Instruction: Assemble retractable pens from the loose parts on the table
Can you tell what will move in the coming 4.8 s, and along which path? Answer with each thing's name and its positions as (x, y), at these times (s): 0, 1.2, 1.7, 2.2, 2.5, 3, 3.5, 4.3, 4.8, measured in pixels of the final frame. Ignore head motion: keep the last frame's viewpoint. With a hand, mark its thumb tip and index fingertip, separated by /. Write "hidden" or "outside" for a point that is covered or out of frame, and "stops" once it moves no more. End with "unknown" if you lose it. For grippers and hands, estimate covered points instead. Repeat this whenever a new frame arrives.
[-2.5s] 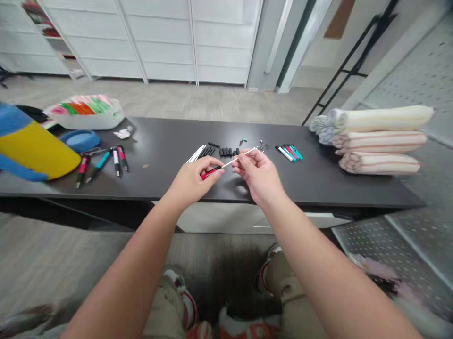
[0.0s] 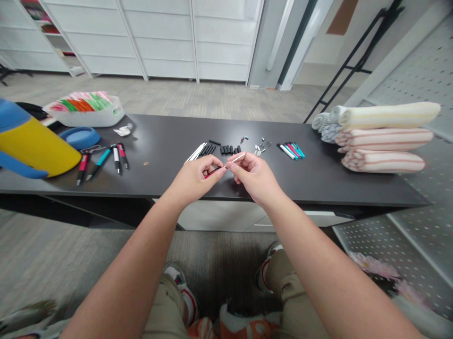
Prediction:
right hand: (226, 164)/(228, 164) (225, 163)/(224, 168) (224, 164)/(223, 168) (224, 165)/(223, 169) stops

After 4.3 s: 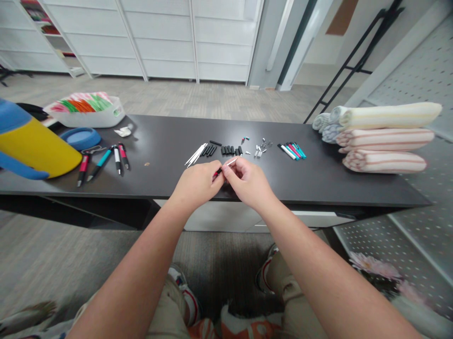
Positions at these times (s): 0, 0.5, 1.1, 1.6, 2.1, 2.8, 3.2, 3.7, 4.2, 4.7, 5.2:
red pen barrel with black end: (217, 173) (216, 173) (216, 174) (216, 175) (217, 172) (217, 168) (213, 170) (212, 169) (211, 169) (211, 168) (196, 154)
left hand: (222, 173)/(216, 180) (222, 173)/(217, 180) (219, 174)/(216, 180) (219, 174)/(216, 179) (222, 171)/(218, 178) (222, 170)/(227, 168) (224, 167)/(222, 171) (225, 168)/(223, 172) (224, 166)/(222, 170) (223, 166)/(222, 170) (205, 147)/(207, 153)
right hand: (224, 168)/(223, 172) (223, 168)/(224, 172) (223, 169)/(223, 172) (223, 169)/(223, 172) (225, 164)/(227, 169) (229, 163)/(229, 166) (230, 162)/(230, 166) (231, 160)/(233, 165) (230, 160)/(231, 164) (228, 162)/(231, 167) (227, 163)/(231, 167)

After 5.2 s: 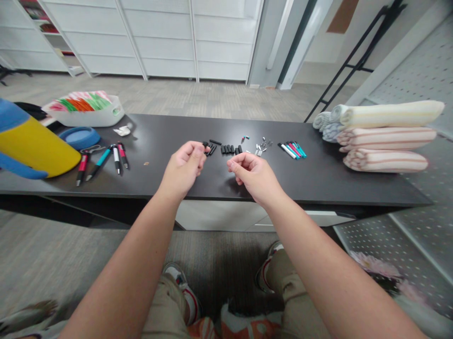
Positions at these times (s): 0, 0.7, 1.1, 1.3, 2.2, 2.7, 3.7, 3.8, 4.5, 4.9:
red pen barrel with black end: (195, 153) (178, 149) (212, 156) (192, 145) (195, 145) (200, 155) (201, 152) (202, 152) (201, 153) (229, 159)
white ink refill: hidden (191, 162) (220, 169) (214, 162) (217, 156) (215, 166) (227, 176) stops
small silver-white pen clicker piece: (248, 151) (248, 151) (248, 151) (248, 151) (248, 151) (248, 151) (246, 155) (244, 156) (238, 161) (247, 153)
left hand: (204, 146)/(207, 152) (174, 143)/(173, 143) (213, 149)/(209, 148) (189, 141)/(187, 139) (202, 149)/(198, 144) (205, 151)/(200, 146) (209, 157)/(206, 152) (210, 157)/(206, 152) (206, 156)/(205, 152) (237, 161)/(235, 162)
right hand: (227, 162)/(230, 166) (218, 173)/(221, 172) (219, 173)/(221, 177) (221, 172)/(223, 177) (223, 169)/(224, 173) (222, 174)/(223, 180) (251, 157)/(248, 154) (248, 158)/(246, 157) (242, 163)/(243, 165) (251, 155)/(251, 157)

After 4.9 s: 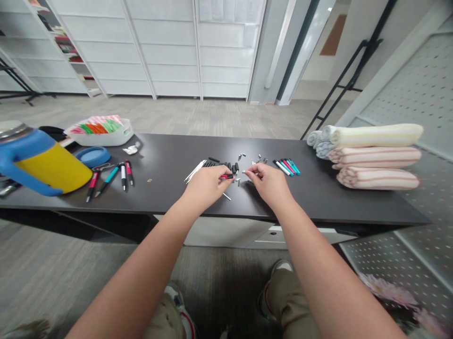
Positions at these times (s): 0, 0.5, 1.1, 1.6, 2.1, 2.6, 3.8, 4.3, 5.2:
red pen barrel with black end: (225, 177) (233, 177) (229, 173) (229, 173) (229, 172) (224, 164) (225, 171) (211, 165) (199, 167)
white ink refill: (226, 196) (226, 196) (226, 196) (226, 196) (226, 196) (226, 196) (226, 196) (219, 188) (230, 173)
left hand: (233, 180)/(231, 180) (235, 180)/(235, 181) (237, 175)/(237, 176) (237, 175)/(237, 175) (239, 175)/(238, 176) (224, 155)/(226, 158) (233, 166)/(226, 163) (209, 158)/(209, 158) (197, 161)/(197, 164)
right hand: (247, 173)/(247, 175) (247, 175)/(245, 175) (245, 176)/(243, 175) (244, 176)/(243, 176) (240, 179)/(236, 170) (243, 175)/(242, 173) (234, 184)/(226, 180) (218, 196)/(222, 195) (229, 179)/(226, 178)

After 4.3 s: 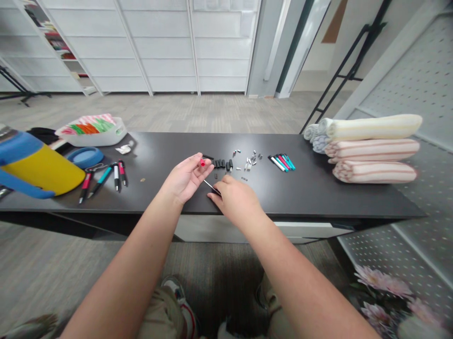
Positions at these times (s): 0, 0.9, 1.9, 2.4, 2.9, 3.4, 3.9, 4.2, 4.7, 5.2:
red pen barrel with black end: (202, 163) (191, 166) (203, 168) (208, 170) (213, 174) (208, 170) (205, 170) (207, 172) (211, 175) (205, 168)
white ink refill: (212, 186) (218, 173) (223, 182) (229, 179) (232, 179) (227, 180) (225, 178) (226, 179) (226, 180) (229, 177)
left hand: (201, 156)/(200, 157) (188, 160)/(189, 163) (207, 165)/(191, 158) (209, 168)/(194, 162) (216, 172)/(205, 169) (208, 166)/(205, 167) (205, 166)/(201, 167) (208, 167)/(203, 167) (214, 170)/(210, 171) (203, 164)/(202, 165)
right hand: (211, 195)/(216, 193) (220, 178)/(218, 176) (215, 174)/(213, 175) (222, 169)/(219, 169) (223, 167)/(222, 168) (228, 165)/(220, 162) (218, 173)/(220, 165) (220, 173)/(223, 165) (218, 172)/(221, 164) (230, 165)/(229, 159)

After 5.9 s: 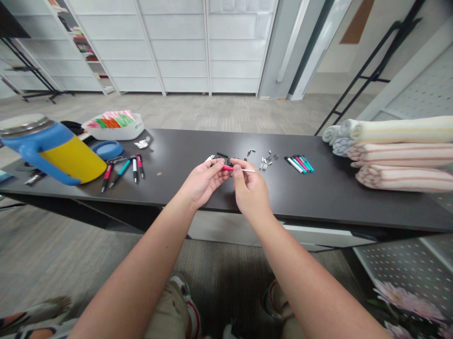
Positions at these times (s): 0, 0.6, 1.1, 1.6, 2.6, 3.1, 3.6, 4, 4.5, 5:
red pen barrel with black end: (224, 168) (222, 167) (222, 167) (221, 165) (215, 165) (219, 167) (218, 167) (218, 168) (182, 161) (183, 165)
white ink refill: (245, 170) (241, 170) (240, 170) (237, 169) (228, 168) (230, 179) (226, 181) (224, 183) (187, 172) (187, 175)
left hand: (224, 162)/(224, 163) (221, 160)/(220, 161) (222, 161)/(221, 161) (219, 160)/(219, 159) (215, 155)/(213, 161) (220, 156)/(220, 156) (219, 156)/(214, 159) (220, 156)/(216, 159) (185, 151)/(182, 154) (184, 152)/(180, 157)
right hand: (235, 167)/(230, 162) (236, 168)/(234, 170) (235, 169)/(234, 171) (229, 173)/(230, 169) (265, 170)/(263, 164) (261, 171)/(258, 167) (265, 168)/(262, 163) (246, 172)/(243, 163) (221, 175)/(217, 169) (215, 175)/(213, 167)

